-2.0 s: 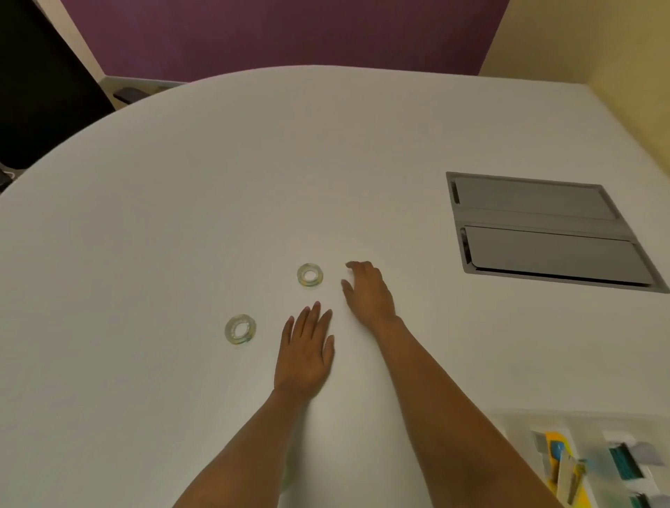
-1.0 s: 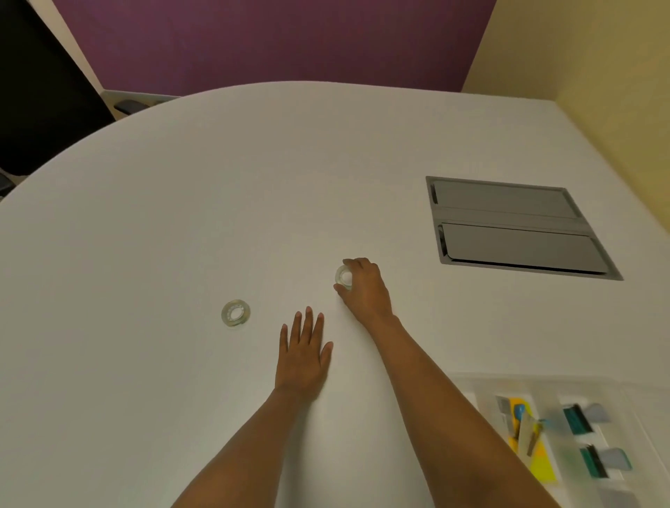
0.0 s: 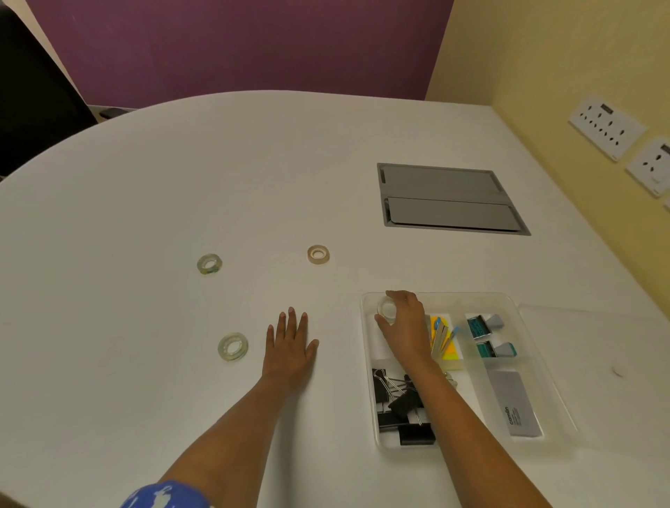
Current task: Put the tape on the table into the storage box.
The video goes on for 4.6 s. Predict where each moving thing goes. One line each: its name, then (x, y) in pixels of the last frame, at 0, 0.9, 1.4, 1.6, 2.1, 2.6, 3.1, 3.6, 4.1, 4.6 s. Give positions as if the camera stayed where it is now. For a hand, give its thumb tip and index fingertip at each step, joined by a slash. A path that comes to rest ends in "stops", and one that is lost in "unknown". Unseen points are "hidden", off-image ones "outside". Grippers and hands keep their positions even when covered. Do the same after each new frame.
small clear tape roll: (387, 309) (378, 323) stops
tan tape roll: (318, 255) (318, 255) (318, 255) (318, 255) (315, 253) (319, 252) (353, 268) (388, 295) (387, 319) (389, 320)
left hand: (312, 337)/(301, 310) (312, 337)/(300, 310) (311, 328)/(301, 300) (310, 315)/(300, 288) (309, 289)/(296, 264) (309, 290)/(297, 265) (305, 301)/(296, 276) (303, 318)/(293, 294) stops
right hand: (379, 315)/(389, 291) (375, 336)/(386, 311) (361, 282)/(366, 269) (337, 269)/(343, 254) (305, 258)/(317, 237) (313, 256)/(320, 240) (344, 274)/(353, 254) (379, 301)/(387, 279) (386, 326)/(387, 305) (385, 321)/(384, 304)

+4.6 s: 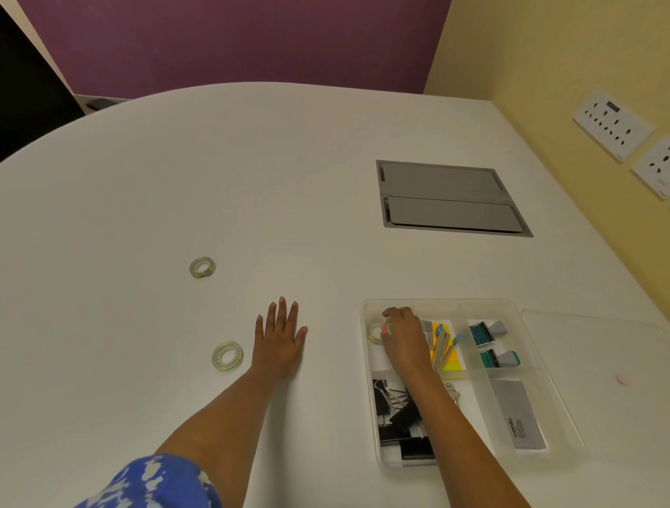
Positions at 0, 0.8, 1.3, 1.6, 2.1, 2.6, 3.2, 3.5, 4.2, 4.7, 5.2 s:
wider clear tape roll: (227, 356) (227, 356) (228, 352) (230, 354) (265, 332) (375, 311) (379, 334) (380, 338) (382, 347) stops
left hand: (301, 326)/(291, 300) (221, 325)/(219, 304) (198, 335)/(197, 312) (199, 336)/(197, 312) (222, 345)/(219, 318) (266, 348)/(260, 320) (274, 348)/(264, 321) (269, 348)/(263, 322) (192, 328)/(190, 301) (190, 322)/(189, 298) (190, 322)/(190, 297)
right hand: (386, 329)/(385, 310) (266, 328)/(270, 307) (205, 356)/(227, 325) (219, 366)/(224, 335) (253, 340)/(260, 312) (364, 322)/(375, 295) (375, 347)/(377, 318) (367, 319)/(367, 300) (226, 288)/(231, 270) (193, 279)/(202, 249) (195, 275)/(198, 255)

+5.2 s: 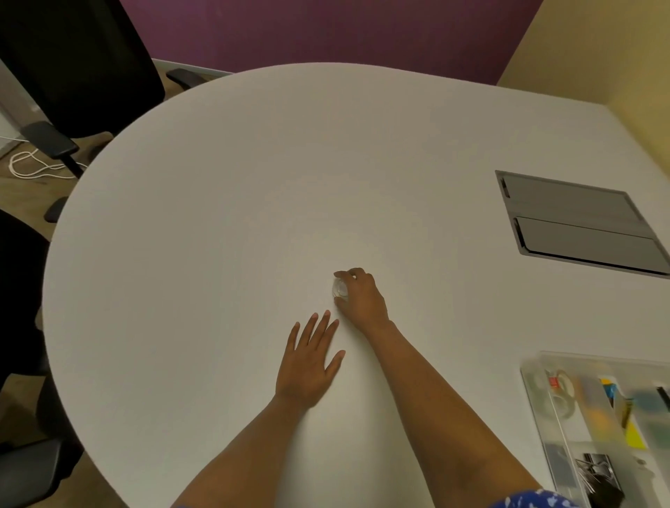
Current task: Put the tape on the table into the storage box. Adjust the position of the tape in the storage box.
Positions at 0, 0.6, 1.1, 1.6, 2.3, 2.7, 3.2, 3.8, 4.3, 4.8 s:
tan tape roll: (563, 384) (563, 384) (563, 384) (563, 384) (563, 384) (571, 387) (563, 387) (556, 386) (558, 382) (589, 376)
greenish clear tape roll: (341, 287) (427, 318) (572, 358) (630, 400) (618, 430) (631, 444) stops
left hand: (340, 350)/(332, 319) (367, 367)/(359, 335) (472, 399)/(459, 365) (508, 413)/(494, 377) (527, 390)/(517, 371) (576, 390)/(572, 377) (559, 399)/(552, 386) (555, 392)/(548, 383) (553, 385)/(533, 376) (542, 384)/(529, 375)
right hand: (340, 297)/(339, 273) (422, 325)/(423, 296) (548, 360)/(548, 328) (593, 396)/(588, 363) (586, 402)/(565, 375) (595, 386)/(578, 373) (583, 400)/(564, 388) (581, 396)/(561, 384) (567, 387)/(564, 373) (596, 374)/(588, 383)

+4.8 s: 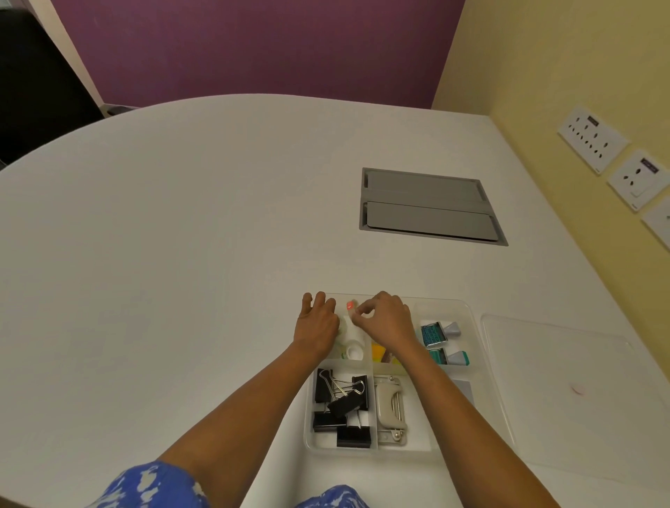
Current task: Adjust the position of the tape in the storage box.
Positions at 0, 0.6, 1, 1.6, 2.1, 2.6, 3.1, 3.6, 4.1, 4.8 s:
tan tape roll: (358, 310) (349, 320) (347, 325) (347, 329) (345, 325) hidden hidden hidden hidden (352, 325)
left hand: (332, 324)/(328, 320) (334, 327)/(329, 316) (337, 327)/(329, 319) (338, 325)/(331, 318) (334, 322)/(329, 322) (339, 332)/(334, 325) (336, 341)/(330, 331) (333, 338)/(331, 330) (327, 334)/(331, 330) (328, 318)/(334, 310)
right hand: (352, 304)/(356, 316) (354, 321)/(354, 316) (357, 323)/(355, 315) (352, 328)/(350, 320) (352, 322)/(348, 311) (351, 351)/(342, 338) (348, 350)/(342, 342) (350, 347)/(343, 339) (350, 344)/(343, 336) (361, 316)/(359, 305)

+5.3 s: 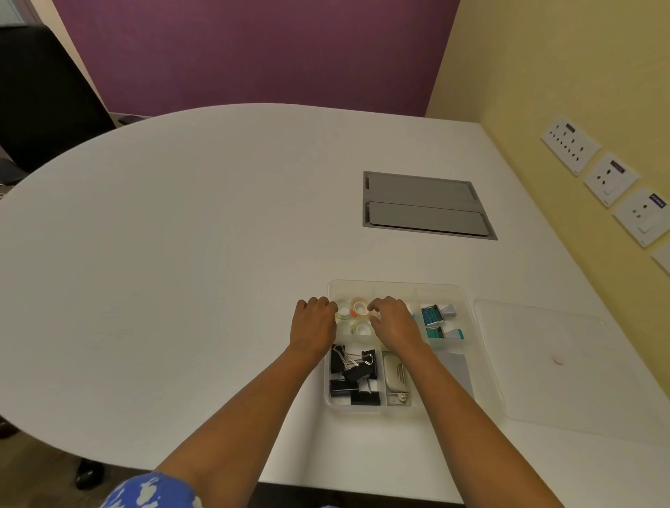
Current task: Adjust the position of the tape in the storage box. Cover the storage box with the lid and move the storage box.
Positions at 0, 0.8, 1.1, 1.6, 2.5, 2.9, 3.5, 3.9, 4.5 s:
clear plastic lid: (556, 362) (556, 362) (556, 362) (557, 368) (578, 327) (607, 272) (486, 268) (438, 300) (412, 348)
left hand: (326, 312)/(331, 306) (418, 297)/(421, 289) (495, 307)/(488, 292) (519, 335)/(490, 315) (525, 258)/(513, 267) (542, 193)/(581, 210) (419, 185)/(441, 217) (373, 230)/(382, 227) (342, 277)/(338, 272)
right hand: (374, 313)/(370, 305) (461, 315)/(455, 305) (540, 325)/(533, 315) (611, 359)/(622, 342) (643, 322)/(654, 315) outside (530, 284)/(516, 288) (506, 293)/(502, 282) (484, 305)/(486, 295)

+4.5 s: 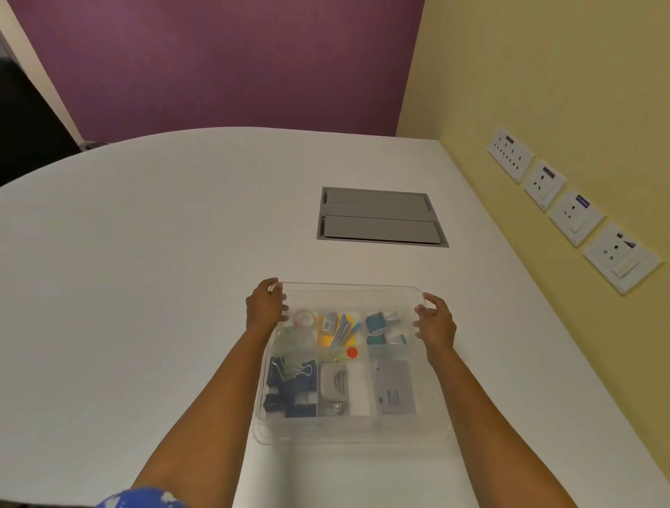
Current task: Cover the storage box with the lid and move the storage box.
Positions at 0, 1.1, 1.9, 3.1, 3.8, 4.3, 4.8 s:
left hand: (278, 286)/(277, 282) (277, 289)/(277, 287) (268, 289)/(271, 290) (271, 288)/(277, 302) (261, 317)/(261, 317) (252, 376)/(258, 383) (254, 399)/(260, 411)
right hand: (422, 308)/(426, 298) (407, 299)/(411, 299) (400, 290)/(408, 306) (404, 291)/(402, 306) (413, 322)/(412, 327) (424, 375)/(421, 379) (430, 395)/(427, 391)

